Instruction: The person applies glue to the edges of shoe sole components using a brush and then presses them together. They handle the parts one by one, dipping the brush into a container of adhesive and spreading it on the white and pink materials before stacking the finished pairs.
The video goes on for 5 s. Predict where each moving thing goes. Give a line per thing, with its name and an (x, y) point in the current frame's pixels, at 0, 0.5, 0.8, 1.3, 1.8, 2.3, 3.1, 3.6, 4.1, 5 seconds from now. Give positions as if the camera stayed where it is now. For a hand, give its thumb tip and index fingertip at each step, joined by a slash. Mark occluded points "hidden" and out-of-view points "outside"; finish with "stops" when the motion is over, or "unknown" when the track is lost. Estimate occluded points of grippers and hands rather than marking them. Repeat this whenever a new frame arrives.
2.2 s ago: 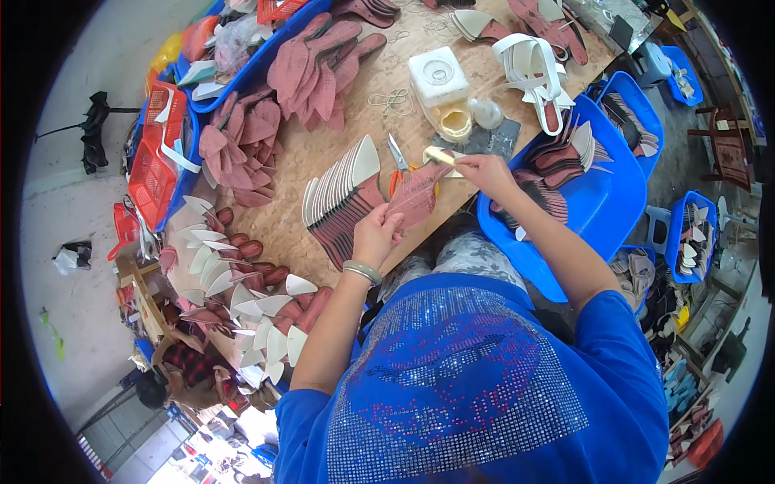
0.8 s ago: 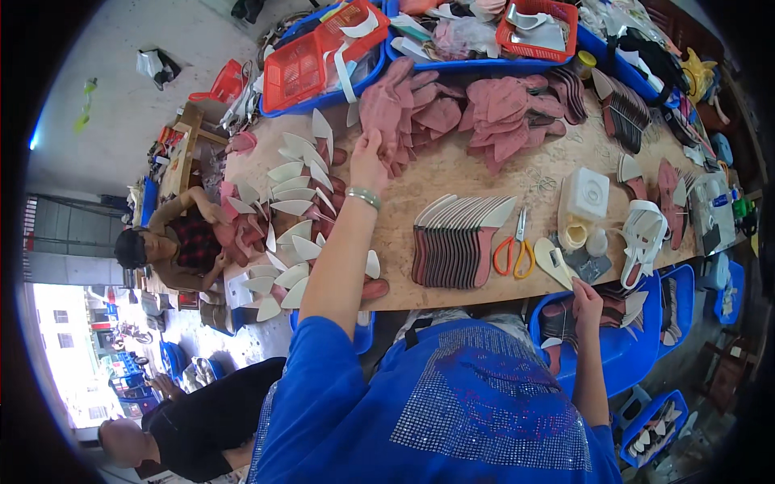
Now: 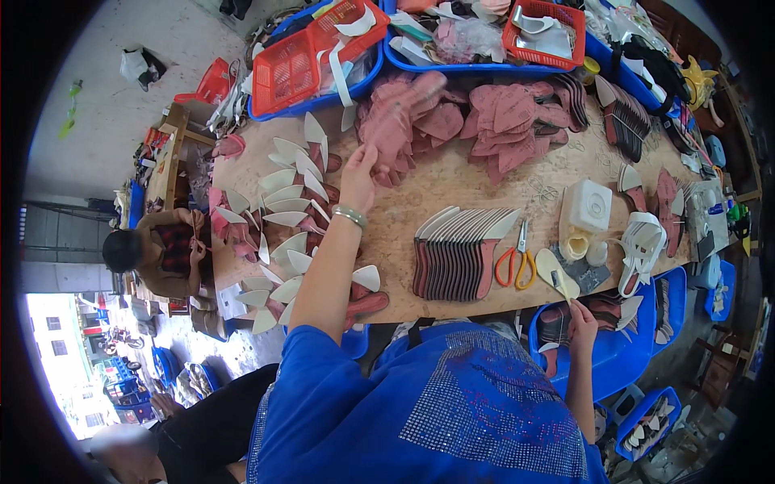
glue brush with cream handle: (563, 288) (562, 287) (559, 286) (570, 300) (567, 291) (570, 298) (568, 277) (579, 274) (582, 250) (580, 253)
pink insole with white toe: (400, 119) (398, 102) (403, 101) (399, 88) stops
pink insole with white toe: hidden hidden hidden hidden hidden hidden (424, 197) (501, 227) (547, 275) (522, 289)
left hand: (372, 148)/(377, 146) (409, 110)/(417, 113) (440, 111)/(447, 116) (447, 88)/(456, 89) (460, 188)/(457, 184) (433, 209)/(432, 203) (416, 197)/(418, 190) (491, 235)/(498, 230) (539, 289)/(545, 273) (504, 300)/(504, 294)
right hand: (574, 306)/(571, 302) (573, 306)/(571, 302) (573, 306)/(570, 301) (581, 320)/(578, 315) (578, 311)/(575, 305) (581, 316)/(577, 311) (580, 297)/(577, 292) (587, 293)/(587, 288) (585, 264)/(585, 262) (581, 269)/(582, 270)

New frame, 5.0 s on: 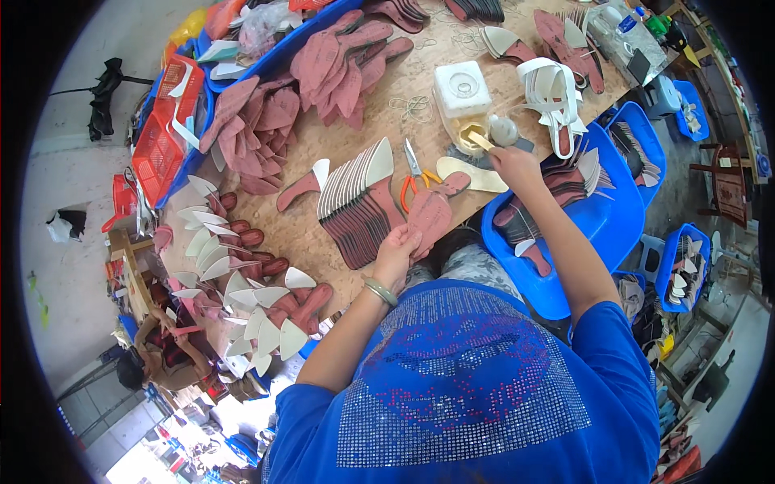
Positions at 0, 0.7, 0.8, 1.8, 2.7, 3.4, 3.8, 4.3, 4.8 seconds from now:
glue brush with cream handle: (482, 142) (460, 188) (463, 189) (439, 185) (442, 218) (476, 139) (478, 190) (473, 188) (455, 179)
pink insole with white toe: (434, 212) (421, 209) (422, 210) (422, 207) (425, 195) (435, 200) stops
left hand: (418, 232)/(419, 227) (406, 229)/(410, 226) (405, 229)/(410, 226) (403, 224)/(403, 218) (412, 220)/(401, 208) (407, 222)/(413, 224) stops
right hand: (493, 157)/(496, 157) (481, 204)/(480, 198) (484, 203)/(483, 196) (463, 197)/(462, 192) (471, 229)/(465, 224) (489, 148)/(493, 150) (501, 202)/(499, 199) (492, 201)/(491, 198) (472, 188)/(471, 183)

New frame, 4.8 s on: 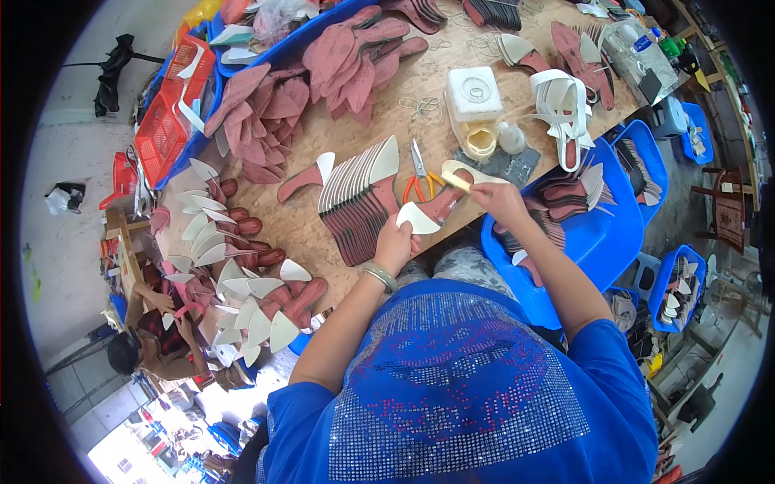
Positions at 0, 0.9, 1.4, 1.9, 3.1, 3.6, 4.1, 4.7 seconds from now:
glue brush with cream handle: (459, 183) (481, 183) (439, 230) (394, 178) (430, 147) (441, 161) (508, 168) (490, 149)
pink insole with white toe: (436, 206) (435, 209) (427, 202) (386, 196) (216, 126) (213, 115) stops
pink insole with white toe: (306, 177) (306, 177) (306, 177) (306, 177) (306, 177) (309, 175) (265, 181) (425, 200)
left hand: (409, 223)/(414, 221) (404, 224)/(412, 222) (397, 223)/(403, 217) (363, 229)/(365, 218) (229, 141)/(222, 128) (344, 158)/(329, 157) (255, 180)/(255, 178) (403, 220)/(406, 212)
right hand: (476, 194)/(475, 189) (495, 201)/(494, 196) (467, 238)/(459, 236) (422, 196)/(420, 184) (458, 173)/(456, 162) (466, 188)/(465, 178) (525, 185)/(527, 179) (503, 163)/(505, 163)

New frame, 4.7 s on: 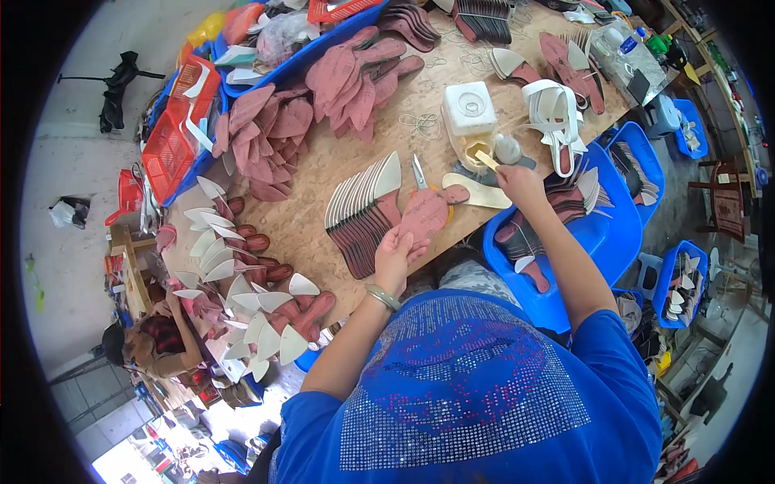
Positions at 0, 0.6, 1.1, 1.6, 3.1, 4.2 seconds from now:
glue brush with cream handle: (487, 161) (465, 206) (465, 202) (456, 194) (446, 223) (484, 158)
left hand: (408, 232)/(410, 224) (405, 241)/(410, 238) (401, 245)/(408, 243) (401, 239)/(402, 230) (399, 237)/(403, 239) (420, 237)/(408, 222)
right hand: (500, 173)/(502, 173) (493, 219)/(488, 214) (483, 217)/(484, 212) (472, 206)/(471, 202) (466, 244)/(462, 237) (496, 168)/(498, 168)

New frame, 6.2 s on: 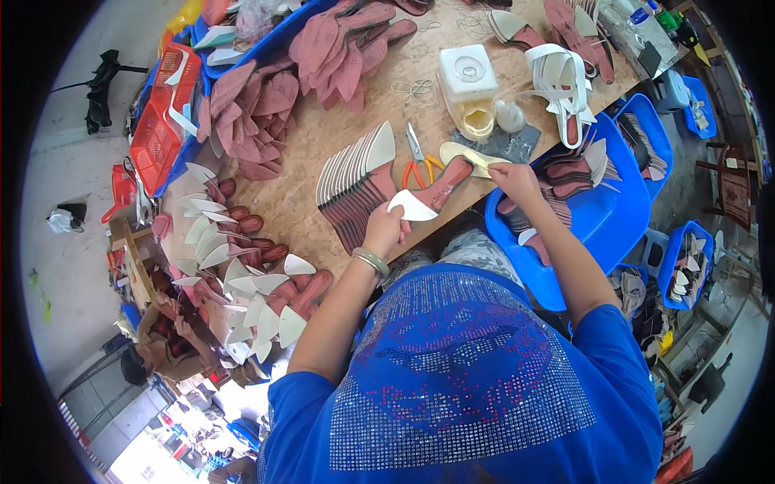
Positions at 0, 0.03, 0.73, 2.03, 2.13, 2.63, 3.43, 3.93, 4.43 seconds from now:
glue brush with cream handle: (477, 160) (474, 159) (424, 195) (384, 196) (372, 214) (324, 196) (391, 124) (423, 129) (476, 153)
pink insole with white toe: (434, 194) (433, 194) (434, 193) (355, 182) (349, 186) (329, 186) (207, 123) (208, 114) (208, 114)
pink insole with white toe: (383, 169) (383, 169) (383, 169) (383, 169) (383, 169) (383, 169) (383, 169) (383, 169) (398, 189)
left hand: (401, 209)/(410, 212) (402, 209)/(410, 211) (406, 210)/(413, 216) (336, 223)/(344, 213) (330, 229)/(339, 219) (315, 234)/(323, 222) (227, 151)/(207, 138) (324, 200)/(315, 195) (392, 139)/(383, 128)
right hand: (493, 172)/(492, 169) (491, 170)/(490, 167) (444, 204)/(442, 201) (414, 208)/(408, 198) (410, 211)/(402, 210) (355, 202)/(349, 191) (425, 145)/(421, 133) (452, 150)/(450, 141) (502, 184)/(502, 172)

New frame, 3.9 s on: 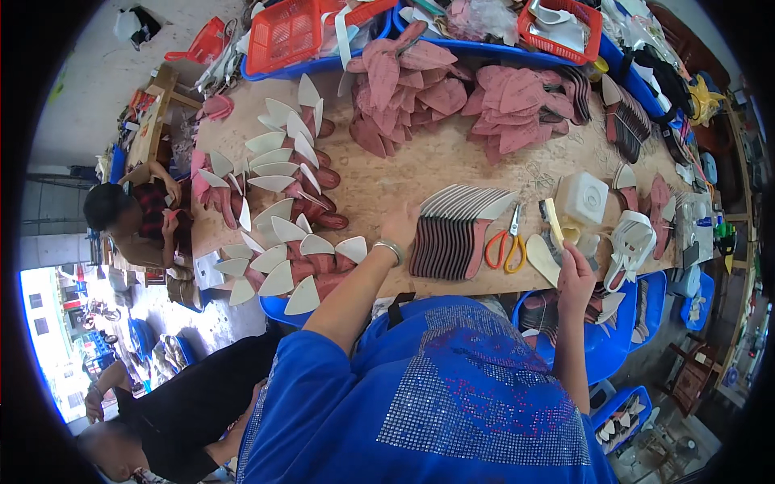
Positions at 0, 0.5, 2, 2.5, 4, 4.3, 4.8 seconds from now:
glue brush with cream handle: (555, 224) (567, 261) (531, 282) (534, 270) (537, 274) (523, 287) (528, 267)
pink insole with white toe: (481, 231) (476, 242) (497, 262) (489, 257) (494, 257) (497, 258) (489, 256)
left hand: (420, 210)/(411, 199) (503, 203)/(500, 188) (487, 276)/(485, 273) (476, 267)/(477, 264) (476, 268)/(475, 261) (482, 268)/(476, 251) (474, 266)/(467, 252)
right hand: (565, 253)/(565, 244) (572, 293)/(574, 284) (545, 306)/(544, 298) (538, 291)/(538, 285) (536, 292)/(536, 289) (531, 304)/(530, 300) (530, 290)/(531, 282)

